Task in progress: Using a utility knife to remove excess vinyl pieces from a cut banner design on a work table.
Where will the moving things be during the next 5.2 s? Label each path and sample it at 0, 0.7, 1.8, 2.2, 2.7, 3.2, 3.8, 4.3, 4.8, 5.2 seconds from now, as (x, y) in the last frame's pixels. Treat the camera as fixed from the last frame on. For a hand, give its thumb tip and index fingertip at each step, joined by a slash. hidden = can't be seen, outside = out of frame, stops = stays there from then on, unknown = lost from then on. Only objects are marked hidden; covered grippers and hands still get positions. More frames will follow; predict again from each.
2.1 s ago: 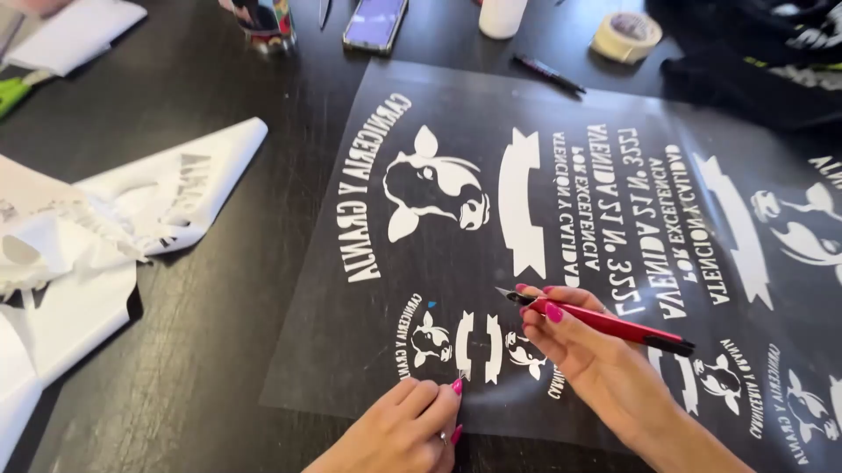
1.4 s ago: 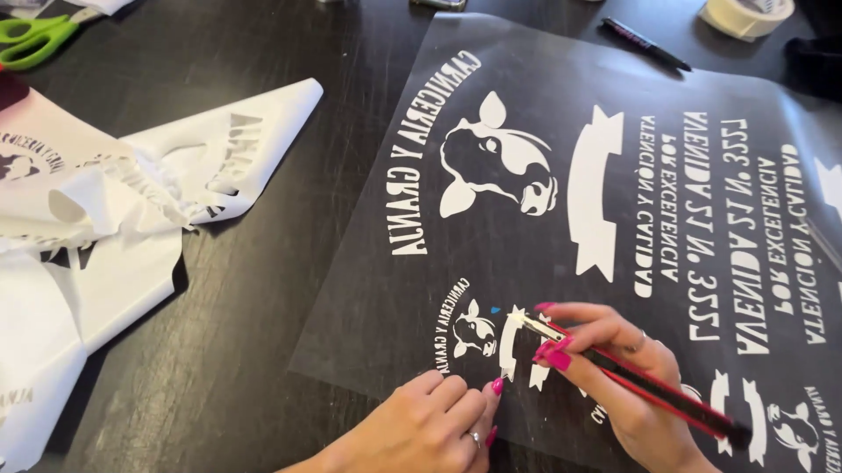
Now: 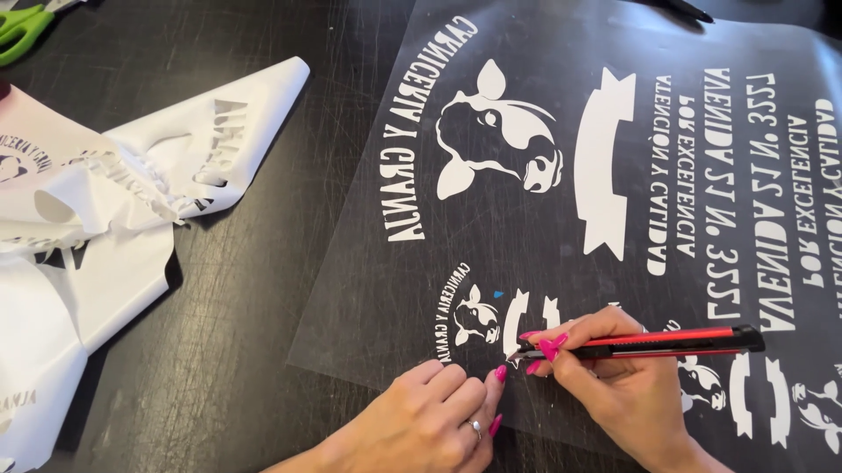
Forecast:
red and black utility knife: (638, 346) (640, 344) (640, 344) (640, 358) (649, 372) (700, 387) (696, 418) (663, 416) (634, 385) (636, 372)
left hand: (493, 413)/(497, 373) (495, 408)/(501, 370) (495, 400)/(484, 388) (489, 411)/(458, 421) (493, 414)/(468, 412) (495, 414)/(479, 404) (510, 411)/(531, 374) (489, 394)/(518, 345) (477, 367)/(510, 333) (479, 372)/(516, 329)
right hand: (552, 350)/(560, 354) (554, 348)/(561, 354) (555, 349)/(562, 355) (550, 360)/(559, 361) (553, 363)/(562, 365) (601, 353)/(621, 356) (596, 404)/(601, 395) (573, 391)/(585, 388) (557, 383)/(578, 373) (569, 365)/(585, 355)

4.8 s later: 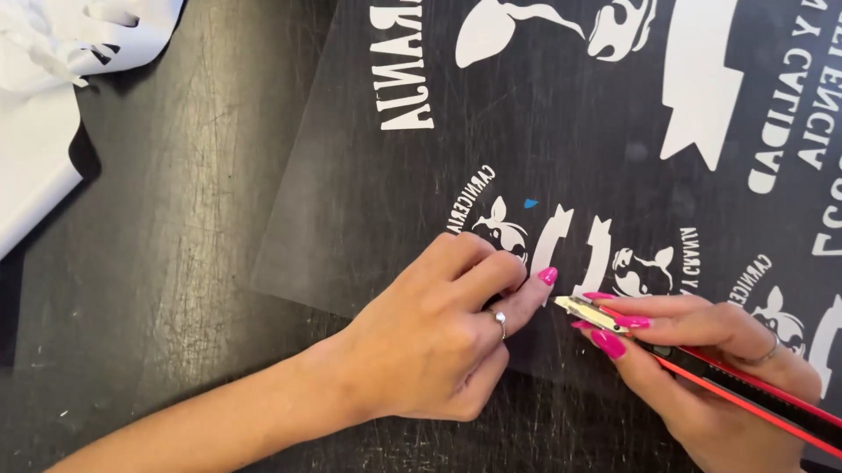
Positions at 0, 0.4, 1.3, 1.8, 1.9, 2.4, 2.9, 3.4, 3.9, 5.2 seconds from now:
red and black utility knife: (710, 371) (717, 354) (743, 363) (777, 460) (804, 441) (746, 367) (721, 358) (719, 356) (762, 347) (812, 175)
clear sheet with white vinyl cow designs: (743, 118) (743, 118) (743, 118) (743, 118) (743, 118) (743, 118) (743, 118) (743, 118) (743, 118) outside
left hand: (492, 327)/(544, 284) (495, 334)/(554, 280) (489, 226)/(495, 206) (137, 174)/(117, 91) (132, 164)/(125, 171) (501, 441)/(515, 436) (525, 435)/(507, 435) (520, 438)/(514, 447) outside/(553, 398) (487, 262)/(523, 114)
right hand: (594, 346)/(629, 341) (615, 326)/(644, 320) (647, 360)/(639, 350) (661, 462)/(668, 439) (711, 438)/(720, 423) (658, 386)/(681, 365) (631, 377)/(636, 359) (641, 372)/(649, 348) (706, 356)/(708, 325) (731, 189)/(681, 159)

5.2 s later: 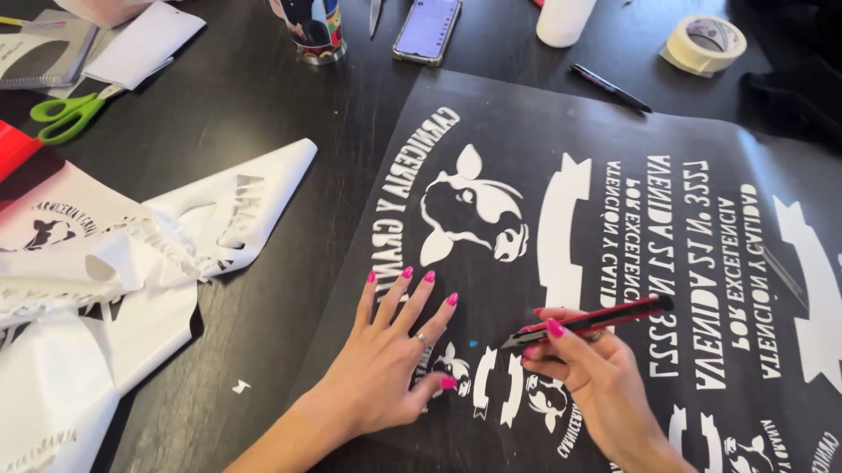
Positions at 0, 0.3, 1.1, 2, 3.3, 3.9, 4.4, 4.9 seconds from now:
red and black utility knife: (588, 322) (589, 321) (621, 393) (600, 363) stops
clear sheet with white vinyl cow designs: (605, 277) (600, 272) (599, 306) stops
left hand: (448, 379)/(455, 300) (449, 374)/(458, 306) (460, 469)/(458, 401) (468, 434)/(483, 383) (468, 435)/(482, 388) (467, 434)/(481, 387) (467, 434)/(481, 387) (468, 434)/(485, 380)
right hand: (557, 330)/(536, 315) (543, 329)/(531, 309) (541, 390)/(536, 363) (531, 361)/(527, 360) (529, 360)/(525, 358) (531, 357)/(527, 356) (529, 359)/(525, 358) (526, 362)/(521, 358)

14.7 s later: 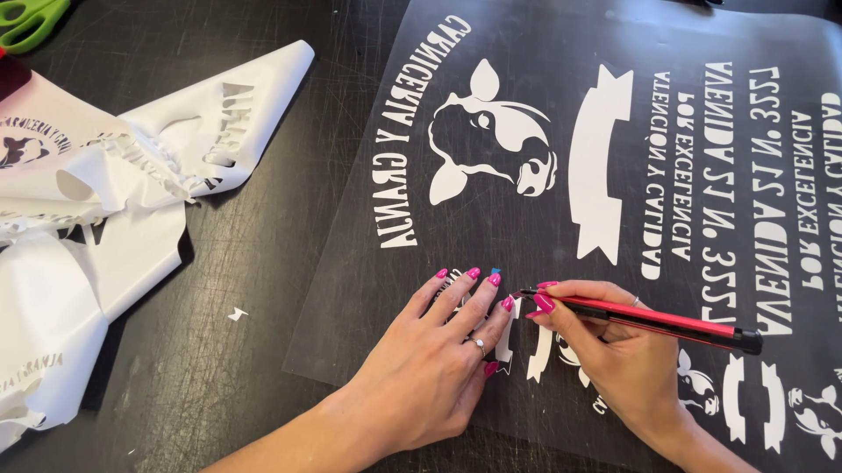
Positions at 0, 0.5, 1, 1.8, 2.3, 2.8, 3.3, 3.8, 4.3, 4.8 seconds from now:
red and black utility knife: (637, 317) (637, 317) (633, 337) (653, 302) (650, 310) (649, 307) (653, 308) (644, 311) stops
left hand: (482, 374)/(508, 308) (482, 372)/(508, 310) (483, 374)/(508, 308) (491, 370)/(506, 309) (497, 366)/(520, 302) (502, 317)/(524, 297) (513, 291)/(513, 294) (507, 286)/(513, 289) stops
right hand: (544, 307)/(546, 296) (544, 309)/(548, 297) (544, 315)/(545, 305) (571, 290)/(579, 289) (566, 295)/(576, 304) (570, 292)/(578, 294) (573, 289)/(582, 294) (560, 298)/(571, 299) stops

